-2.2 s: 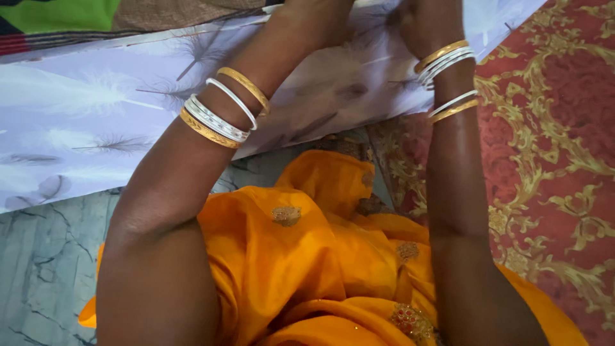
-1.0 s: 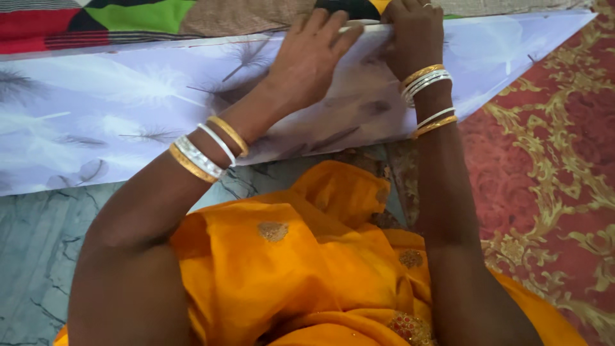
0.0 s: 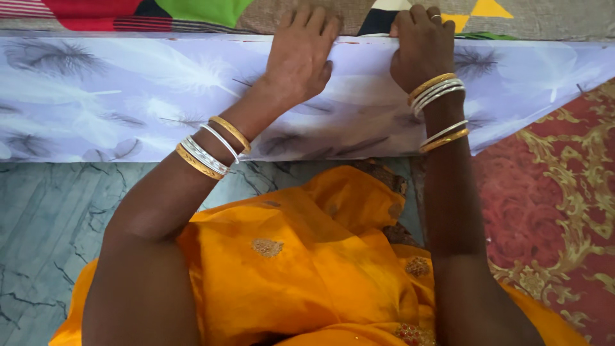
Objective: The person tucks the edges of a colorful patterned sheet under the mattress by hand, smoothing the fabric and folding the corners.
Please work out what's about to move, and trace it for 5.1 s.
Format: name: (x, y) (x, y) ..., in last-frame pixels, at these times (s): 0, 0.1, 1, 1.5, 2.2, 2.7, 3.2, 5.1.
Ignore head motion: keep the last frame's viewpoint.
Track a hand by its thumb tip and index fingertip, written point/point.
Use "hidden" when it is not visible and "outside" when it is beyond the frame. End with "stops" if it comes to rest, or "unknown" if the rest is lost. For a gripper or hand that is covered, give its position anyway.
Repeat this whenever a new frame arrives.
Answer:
colorful geometric patterned bedsheet: (259, 15) (257, 15) (330, 10) (315, 1) outside outside outside outside
left hand: (327, 65)/(338, 18) (320, 68)/(331, 23) (302, 66)/(306, 28) (306, 84)/(314, 42) (288, 86)/(282, 43) (257, 70)/(231, 19) (250, 75)/(235, 26) (66, 21)/(47, 16)
right hand: (405, 47)/(399, 35) (400, 46)/(394, 33) (370, 50)/(367, 23) (332, 64)/(335, 37) (302, 70)/(313, 44) (305, 68)/(317, 47) (241, 59)/(253, 39) (136, 83)/(101, 13)

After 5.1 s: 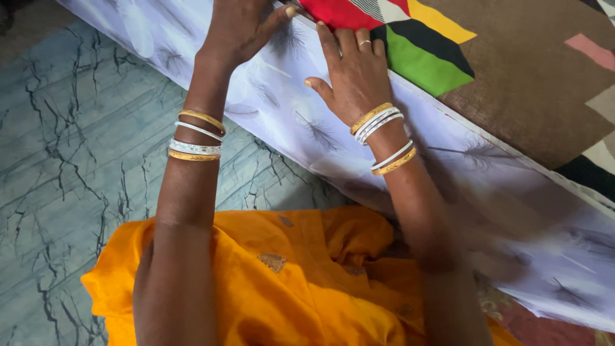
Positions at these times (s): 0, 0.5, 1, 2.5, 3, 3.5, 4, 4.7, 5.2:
colorful geometric patterned bedsheet: (500, 67) (511, 76) (527, 85) (524, 84) (531, 93) (509, 89) (515, 89) (507, 89) (506, 91)
right hand: (308, 82)/(323, 22) (313, 80)/(323, 20) (302, 63)/(321, 3) (427, 109)/(451, 99) (422, 111)/(444, 98) (485, 144)/(507, 131) (485, 152)/(510, 135) (532, 167)/(555, 158) (573, 187)/(603, 175)

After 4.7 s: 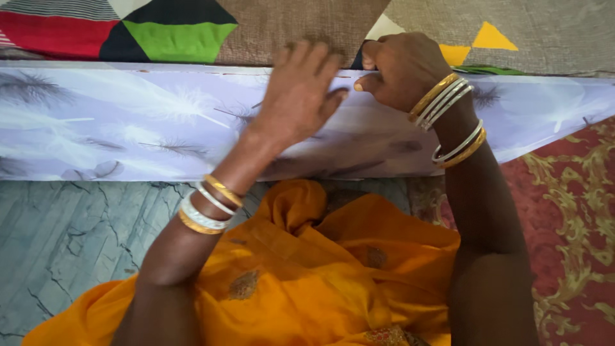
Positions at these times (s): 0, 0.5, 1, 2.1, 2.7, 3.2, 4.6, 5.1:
colorful geometric patterned bedsheet: (298, 25) (301, 26) (301, 30) (297, 34) (298, 33) (300, 33) (269, 33) (258, 30)
left hand: (344, 95)/(335, 60) (353, 93)/(349, 63) (381, 87)/(387, 59) (391, 77)/(403, 56) (410, 79)/(422, 52) (398, 79)/(416, 54) (438, 69)/(457, 41) (445, 74)/(465, 45)
right hand: (361, 83)/(373, 66) (399, 84)/(413, 63) (396, 78)/(409, 59) (433, 77)/(452, 59) (432, 74)/(447, 61) (465, 82)/(490, 61) (453, 66)/(470, 53) (510, 48)/(514, 62)

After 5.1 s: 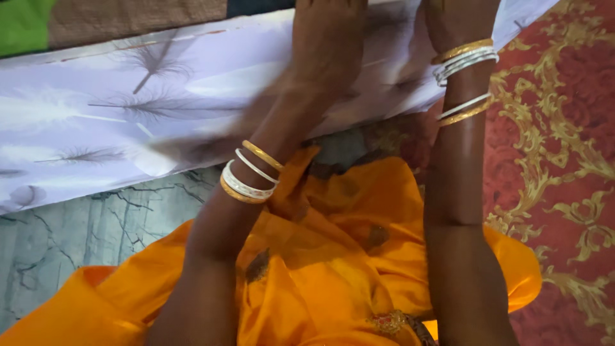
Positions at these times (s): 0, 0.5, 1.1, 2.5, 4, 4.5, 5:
colorful geometric patterned bedsheet: (144, 15) (165, 16) (224, 7) (252, 19) (267, 5) (265, 8) (259, 10)
left hand: (364, 31)/outside (382, 16)/outside (426, 38)/outside (493, 43)/(484, 5) (467, 88)/(495, 10) (474, 81)/(510, 8) (480, 82)/(534, 13)
right hand: outside/(435, 6) outside/(433, 6) outside outside unknown

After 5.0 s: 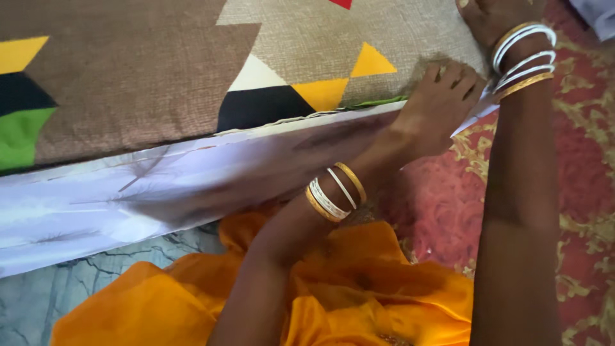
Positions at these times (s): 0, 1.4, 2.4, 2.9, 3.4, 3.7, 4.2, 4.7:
colorful geometric patterned bedsheet: (240, 67) (258, 50) (189, 71) (199, 65) (176, 70) (178, 75) (157, 71) (118, 75)
left hand: (445, 137)/(486, 82) (217, 82)/(221, 43) (93, 33)/(67, 37) unknown
right hand: (464, 2)/(472, 3) (372, 54)/(355, 24) (285, 15)/outside outside outside (234, 65)/(221, 35) (183, 109)/(154, 52) (124, 153)/(93, 93)

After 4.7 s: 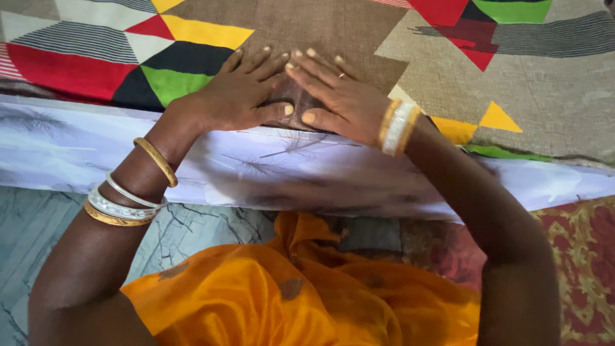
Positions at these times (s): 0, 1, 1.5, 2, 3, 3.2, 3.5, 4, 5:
colorful geometric patterned bedsheet: (312, 62) (286, 63) (281, 64) (283, 63) (295, 71) stops
left hand: (289, 114)/(289, 71) (231, 117)/(241, 77) (238, 120)/(249, 77) (232, 110)/(243, 64) (172, 92)/(190, 57) (173, 89)/(187, 63) (171, 90)/(186, 64) (97, 78)/(129, 46) (172, 92)/(181, 59)
right hand: (303, 124)/(290, 72) (289, 125)/(271, 90) (286, 116)/(277, 82) (277, 101)/(267, 67) (249, 96)/(242, 68) (241, 101)/(242, 67) (224, 99)/(218, 67) (224, 97)/(220, 64) (216, 105)/(205, 62)

